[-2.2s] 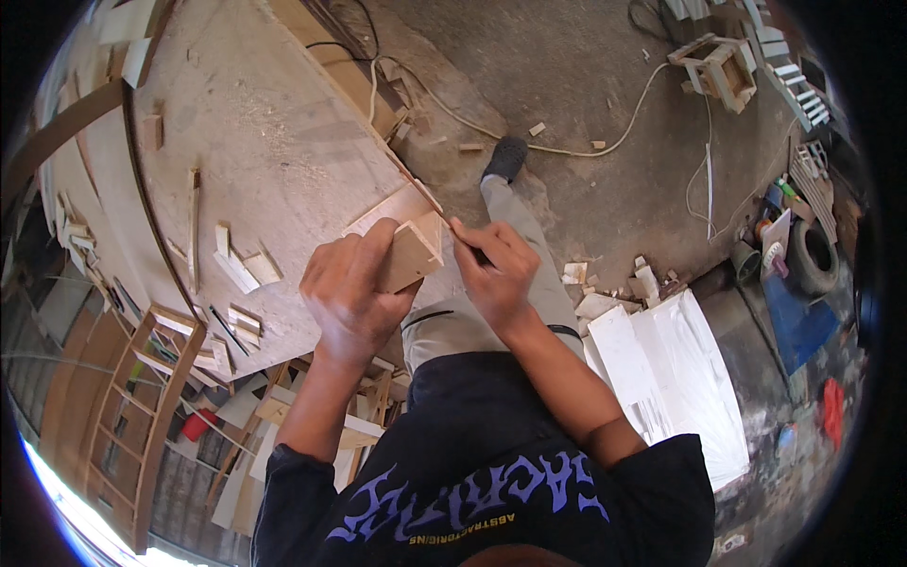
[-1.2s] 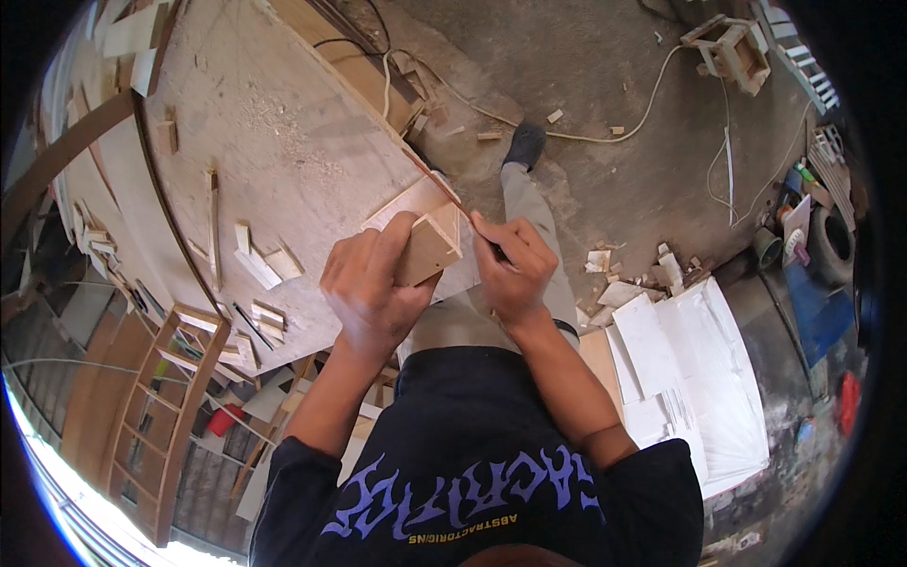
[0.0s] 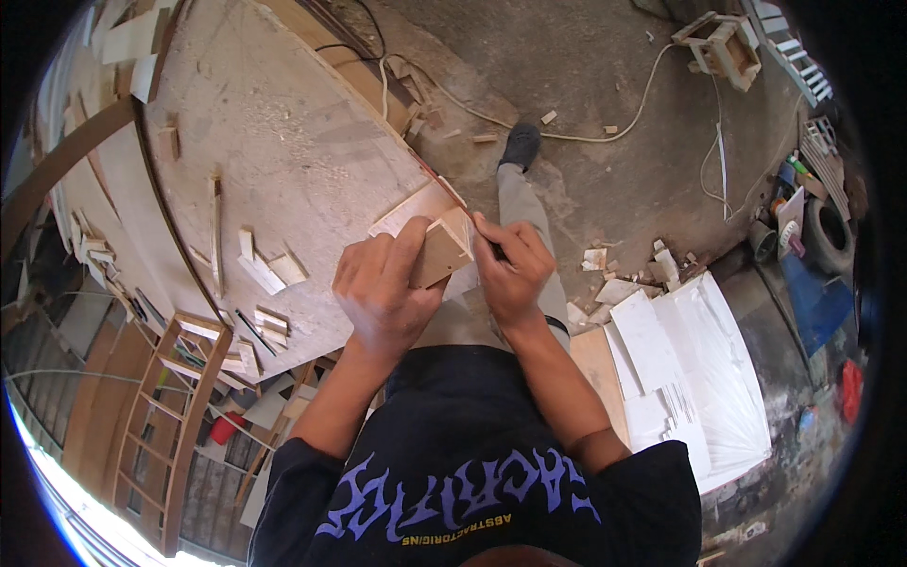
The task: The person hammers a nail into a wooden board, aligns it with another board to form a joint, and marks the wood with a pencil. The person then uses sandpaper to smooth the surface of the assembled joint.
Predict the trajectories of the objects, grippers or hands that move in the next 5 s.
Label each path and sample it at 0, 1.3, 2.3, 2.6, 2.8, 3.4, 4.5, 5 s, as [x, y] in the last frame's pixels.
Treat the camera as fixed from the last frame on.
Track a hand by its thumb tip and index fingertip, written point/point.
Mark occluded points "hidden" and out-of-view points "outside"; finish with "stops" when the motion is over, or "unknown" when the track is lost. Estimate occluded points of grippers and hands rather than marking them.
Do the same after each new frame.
small plywood corner joint assembly: [438, 237] [434, 237] [401, 196] [405, 194] [408, 192] [399, 189] stops
thin orange hacksaw blade: [451, 194] [499, 185] [423, 153] [427, 151] [430, 151] [429, 152] [412, 138] [415, 143]
left hand: [435, 260]/[423, 220] [433, 263]/[422, 220] [404, 220]/[381, 173] [410, 211]/[382, 163] stops
right hand: [476, 228]/[480, 218] [504, 225]/[511, 207] [451, 199]/[447, 166] [456, 196]/[453, 165] [459, 198]/[455, 168] [459, 198]/[454, 169] [455, 193]/[450, 164] [460, 204]/[454, 173]

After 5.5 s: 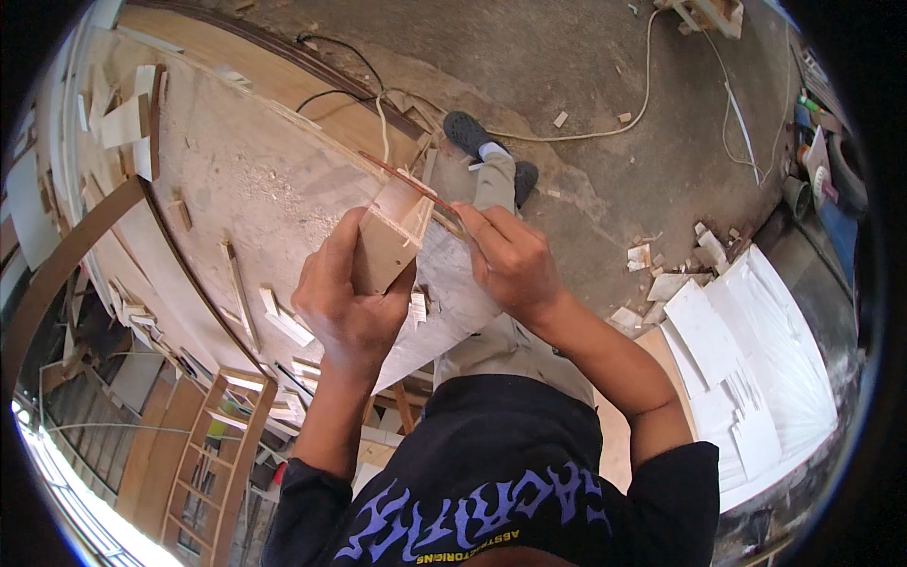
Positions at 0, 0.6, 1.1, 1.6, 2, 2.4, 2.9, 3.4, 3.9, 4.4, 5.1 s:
thin orange hacksaw blade: [411, 181] [394, 177] [413, 179] [455, 171] [400, 175] [406, 183] [388, 185] [389, 196] [393, 200] [395, 204] [376, 194]
left hand: [408, 247]/[360, 206] [404, 248]/[355, 209] [408, 243]/[361, 203] [406, 245]/[357, 206] [416, 250]/[363, 200] [418, 237]/[377, 224] [419, 245]/[373, 239] [416, 247]/[371, 246] [413, 252]/[373, 250] stops
right hand: [472, 234]/[457, 205] [460, 228]/[445, 196] [471, 229]/[454, 199] [484, 207]/[473, 185] [458, 226]/[444, 195] [454, 220]/[446, 202] [450, 224]/[445, 212] [451, 230]/[445, 221] [451, 228]/[445, 218] [456, 234]/[451, 223] [452, 229]/[444, 214]

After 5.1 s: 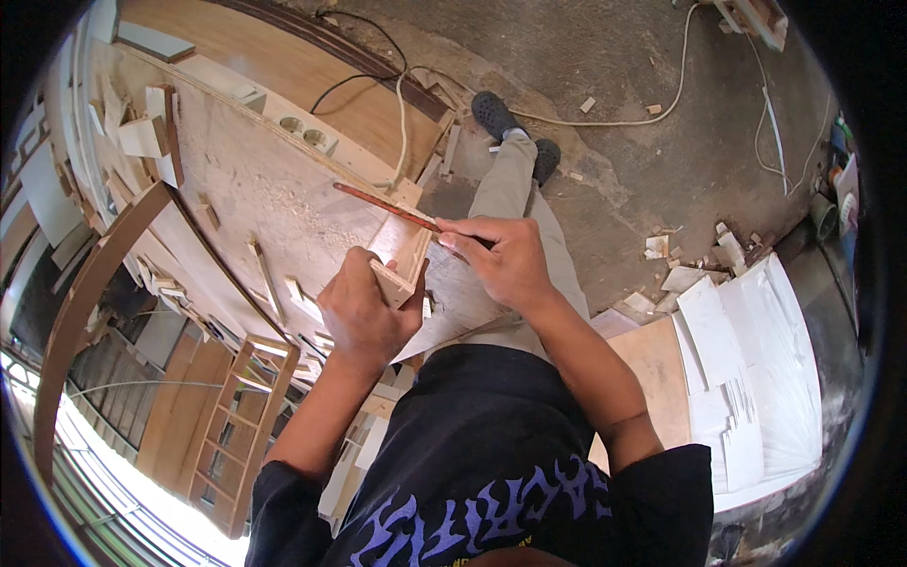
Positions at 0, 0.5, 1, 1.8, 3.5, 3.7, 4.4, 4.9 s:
small plywood corner joint assembly: [400, 259] [398, 258] [400, 251] [402, 253] [417, 246] [417, 244] [424, 245] [426, 239]
thin orange hacksaw blade: [388, 207] [401, 207] [430, 214] [406, 201] [434, 204] [428, 203] [424, 193] [455, 195]
left hand: [420, 271]/[380, 269] [421, 264]/[379, 264] [421, 264]/[380, 264] [425, 259]/[380, 254] [431, 273]/[402, 263] [428, 269]/[398, 262] [435, 269]/[402, 255] [433, 269]/[403, 253]
right hand: [456, 242]/[451, 227] [458, 243]/[453, 229] [464, 234]/[460, 223] [456, 238]/[452, 228] [463, 249]/[441, 212] [459, 252]/[439, 209] [469, 251]/[448, 211] [490, 245]/[476, 211]

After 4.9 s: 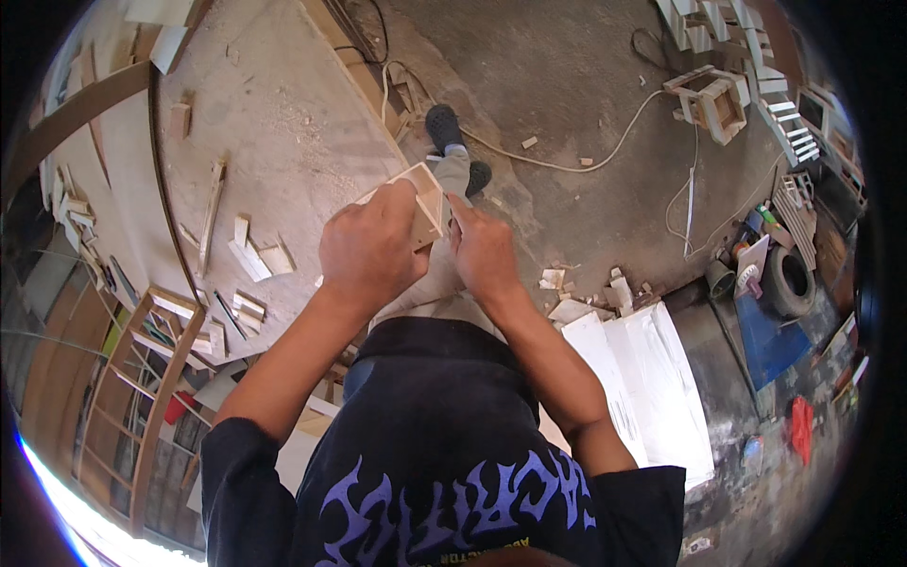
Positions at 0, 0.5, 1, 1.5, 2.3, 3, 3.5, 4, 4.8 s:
small plywood corner joint assembly: [424, 206] [424, 206] [421, 203] [424, 203] [319, 383] [281, 408] [227, 426] [186, 418] [197, 385]
thin orange hacksaw blade: [437, 180] [436, 184] [436, 178] [435, 176] [369, 239] [320, 292] [320, 292] hidden hidden
long wooden sanding block with reddish sandpaper: hidden hidden hidden hidden [197, 341] [197, 341] [195, 343] [180, 354] [204, 412]
left hand: [416, 236]/[403, 212] [423, 230]/[401, 210] [420, 227]/[402, 206] [423, 226]/[402, 204] [333, 386]/[319, 391] [286, 422]/[268, 431] [233, 427]/[223, 426] [185, 422]/[171, 407] [186, 389]/[179, 358]
right hand: [456, 231]/[453, 198] [448, 227]/[448, 190] [443, 214]/[441, 175] [453, 213]/[448, 187] [316, 267]/[295, 239] [276, 389]/[278, 383] [213, 337]/[190, 326] [188, 349]/[163, 331] [204, 412]/[200, 385]

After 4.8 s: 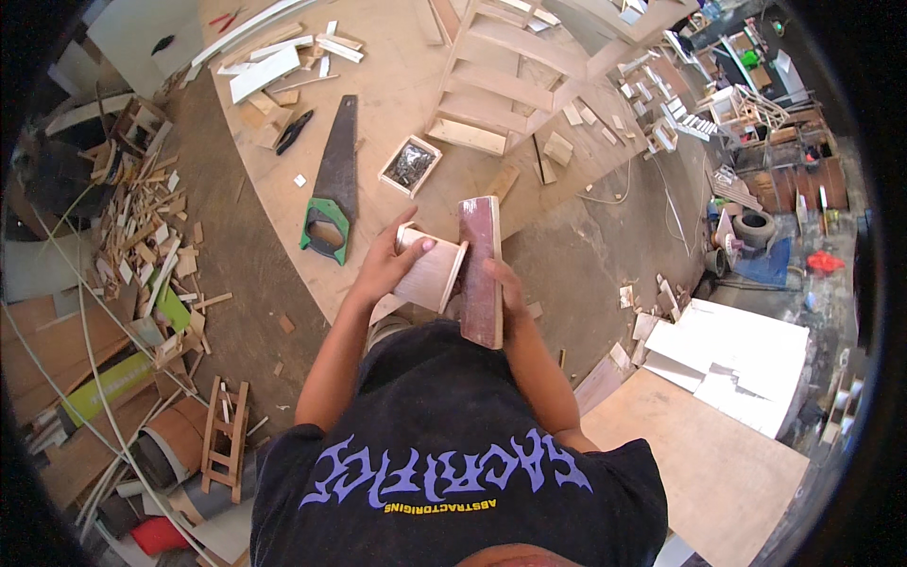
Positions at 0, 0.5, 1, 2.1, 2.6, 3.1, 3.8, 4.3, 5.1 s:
small plywood corner joint assembly: [429, 271] [453, 258] [439, 232] [464, 260] [466, 263] [465, 261] [464, 264] [467, 263] [469, 257]
long wooden sanding block with reddish sandpaper: [480, 271] [490, 251] [514, 254] [461, 306] stops
left hand: [432, 247]/[416, 218] [460, 256]/[453, 233] [450, 259]/[425, 199] [468, 254]/[475, 233] stops
right hand: [487, 263]/[460, 246] [496, 240]/[463, 230] [514, 244]/[499, 218] [462, 297]/[469, 285] [464, 293]/[473, 283] [464, 294]/[478, 282] [462, 293]/[471, 282] stops

